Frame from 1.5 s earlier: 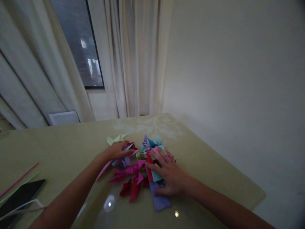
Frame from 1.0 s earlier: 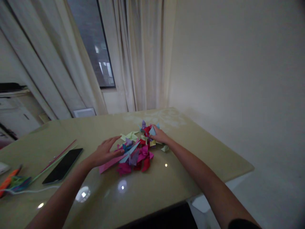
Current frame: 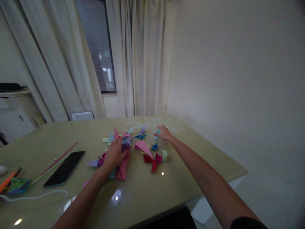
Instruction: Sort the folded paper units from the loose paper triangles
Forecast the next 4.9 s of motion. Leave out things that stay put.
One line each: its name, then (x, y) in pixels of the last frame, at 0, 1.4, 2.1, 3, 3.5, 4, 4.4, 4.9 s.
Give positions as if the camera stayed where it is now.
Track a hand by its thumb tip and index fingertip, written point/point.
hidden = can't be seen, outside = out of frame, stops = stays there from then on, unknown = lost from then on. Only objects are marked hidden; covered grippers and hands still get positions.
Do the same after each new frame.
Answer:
pink paper triangle: (144, 148) hidden (156, 140) (157, 136) (159, 136) (160, 136) (161, 135) (163, 135)
pink paper triangle: hidden (106, 193) (106, 193) (106, 193) (106, 193) (106, 193) (106, 193) (113, 185)
magenta origami flower: (102, 159) (92, 175) stops
bunch of red and yellow origami units: (155, 159) (135, 156) (152, 146) (152, 152) stops
pile of colourful origami units: (122, 148) (132, 146) (129, 149) (130, 149) (130, 150) (133, 150) stops
left hand: (127, 147)/(125, 138) (134, 161)/(132, 145) (121, 149)/(122, 145) (117, 150)/(116, 140) (118, 149)/(117, 140) (116, 148)/(118, 140) (104, 139)/(105, 134) (113, 185)/(111, 189)

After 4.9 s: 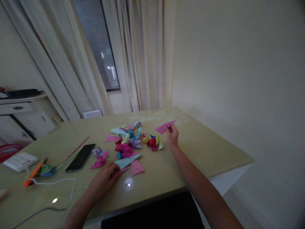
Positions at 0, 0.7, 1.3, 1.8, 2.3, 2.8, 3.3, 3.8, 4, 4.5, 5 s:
pink paper triangle: (165, 127) (160, 125) (157, 127) (147, 129) (129, 125) (124, 125) (126, 125) (135, 126) (136, 127) (144, 127) (137, 129)
pink paper triangle: (119, 172) (150, 142) (143, 128) (145, 128) hidden hidden hidden hidden hidden hidden hidden
pink paper triangle: (137, 167) (137, 167) (137, 167) (137, 167) (137, 167) (136, 163) (140, 153) (158, 122) (158, 120) (152, 133) (139, 129)
left hand: (120, 172)/(119, 175) (145, 133)/(142, 130) (146, 137)/(146, 135) (148, 138)/(148, 133) (134, 130)/(135, 133) (128, 129)/(131, 129) (131, 129)/(133, 133) (135, 132)/(136, 138) (140, 132)/(141, 135) (138, 131)/(147, 140) (140, 133)/(141, 134)
right hand: (165, 126)/(164, 126) (163, 128)/(160, 126) (159, 135)/(155, 125) (148, 142)/(144, 132) (143, 150)/(141, 144) (137, 167)/(137, 160) (142, 155)/(143, 155) (161, 127)/(162, 128) (161, 129)/(163, 128) (159, 132)/(160, 129) (159, 133)/(160, 129)

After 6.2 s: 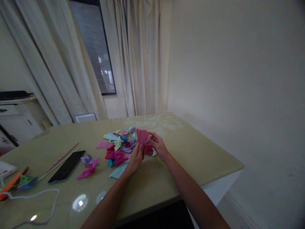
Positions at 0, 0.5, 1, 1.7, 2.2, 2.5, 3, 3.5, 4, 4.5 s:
pink paper triangle: (142, 137) (123, 132) (113, 132) (114, 134) (132, 138) (141, 140) (139, 136) (145, 140) (148, 142) (148, 147)
pink paper triangle: (144, 137) (126, 132) (115, 131) (117, 132) hidden hidden hidden hidden hidden hidden
pink paper triangle: hidden hidden hidden (141, 150) (153, 136) (147, 146) (146, 142) (148, 142) (149, 142) hidden
left hand: (143, 144)/(146, 149) (128, 137)/(131, 147) (118, 136)/(122, 145) (119, 136)/(123, 143) unknown
right hand: (147, 139)/(147, 134) (139, 146)/(140, 148) (131, 161)/(131, 151) (141, 147)/(141, 147) (159, 131)/(160, 135) (151, 135)/(153, 136) (146, 140)/(150, 135) (148, 138)/(152, 138) (146, 142)/(146, 136) (143, 148)/(143, 141)

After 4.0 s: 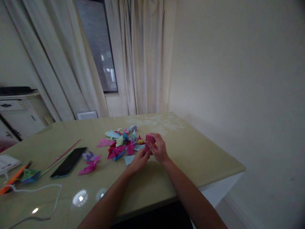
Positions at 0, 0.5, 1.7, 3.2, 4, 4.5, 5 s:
pink paper triangle: (149, 141) (150, 146) (115, 135) hidden hidden hidden hidden
light blue paper triangle: (129, 160) (129, 160) (129, 160) (129, 160) (137, 140) (133, 137) (126, 136)
light blue paper triangle: (140, 148) (140, 148) (138, 148) hidden (116, 134) (133, 136) hidden
left hand: (153, 149)/(151, 155) (153, 153)/(152, 156) (115, 134)/(123, 142) unknown
right hand: (148, 141)/(148, 135) (144, 147)/(145, 140) (141, 149)/(142, 144) (141, 147)/(145, 142) (150, 139)/(152, 140) (140, 150)/(136, 149) (143, 147)/(140, 144)

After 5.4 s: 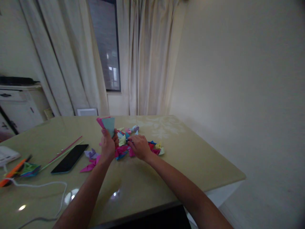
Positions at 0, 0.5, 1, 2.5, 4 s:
pink paper triangle: (109, 141) (109, 141) (109, 141) (109, 141) (114, 150)
light blue paper triangle: (109, 126) (99, 131) (126, 134) hidden hidden
light blue paper triangle: (118, 133) (119, 133) (141, 134) (94, 133) (95, 135)
left hand: (102, 129)/(117, 133) (97, 132)/(113, 135) (126, 138)/(132, 141) (91, 135)/(105, 137) (84, 140)/(105, 139)
right hand: (128, 142)/(127, 139) (121, 135)/(120, 134) (139, 139)/(141, 141) (141, 143)/(138, 138) (120, 148)/(120, 146)

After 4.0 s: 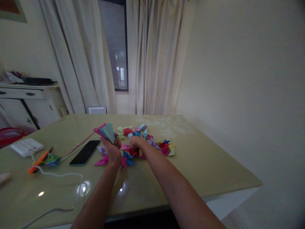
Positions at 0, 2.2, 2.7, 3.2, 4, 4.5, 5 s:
pink paper triangle: (125, 147) (160, 147) hidden hidden hidden hidden hidden
light blue paper triangle: (109, 132) (155, 149) (156, 154) (155, 157) (156, 156) (157, 156) (162, 155)
left hand: (100, 135)/(117, 136) (158, 157)/(156, 155) (155, 161)/(158, 161) (154, 164)/(156, 164) (154, 165)/(155, 163) (155, 165)/(154, 167) (159, 159)/(159, 164)
right hand: (129, 146)/(129, 144) (152, 151)/(152, 138) (151, 150)/(148, 145) (153, 150)/(152, 155) (152, 150)/(157, 157) (153, 149)/(158, 157) (167, 137)/(169, 148)

